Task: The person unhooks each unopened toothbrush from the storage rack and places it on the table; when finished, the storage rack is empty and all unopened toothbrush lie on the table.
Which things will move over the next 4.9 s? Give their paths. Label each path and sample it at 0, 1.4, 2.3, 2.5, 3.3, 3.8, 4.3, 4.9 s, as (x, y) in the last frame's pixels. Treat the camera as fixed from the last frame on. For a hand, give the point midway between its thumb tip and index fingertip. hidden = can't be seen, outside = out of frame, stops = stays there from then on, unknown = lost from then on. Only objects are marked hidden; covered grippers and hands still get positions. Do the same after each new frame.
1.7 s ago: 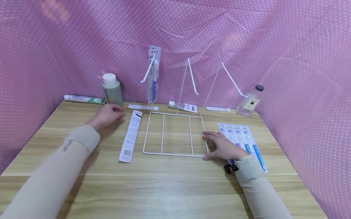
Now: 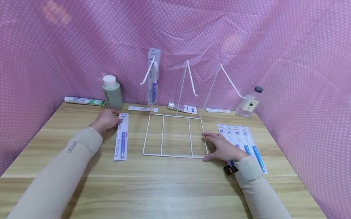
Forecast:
packaged purple toothbrush: (153, 78) (153, 78) (147, 97) (145, 103) (130, 114) (102, 118) (108, 130) (111, 137)
left hand: (117, 117) (148, 55) (142, 71) (140, 76) (129, 78) (98, 86) (106, 107) (110, 116)

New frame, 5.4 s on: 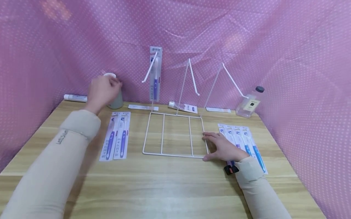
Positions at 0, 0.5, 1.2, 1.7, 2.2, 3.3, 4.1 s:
packaged purple toothbrush: (155, 74) (155, 74) (160, 75) (154, 85) (146, 105) (90, 121) (98, 134)
left hand: (117, 86) (141, 47) (152, 53) (149, 61) (140, 79) (84, 86) (97, 110)

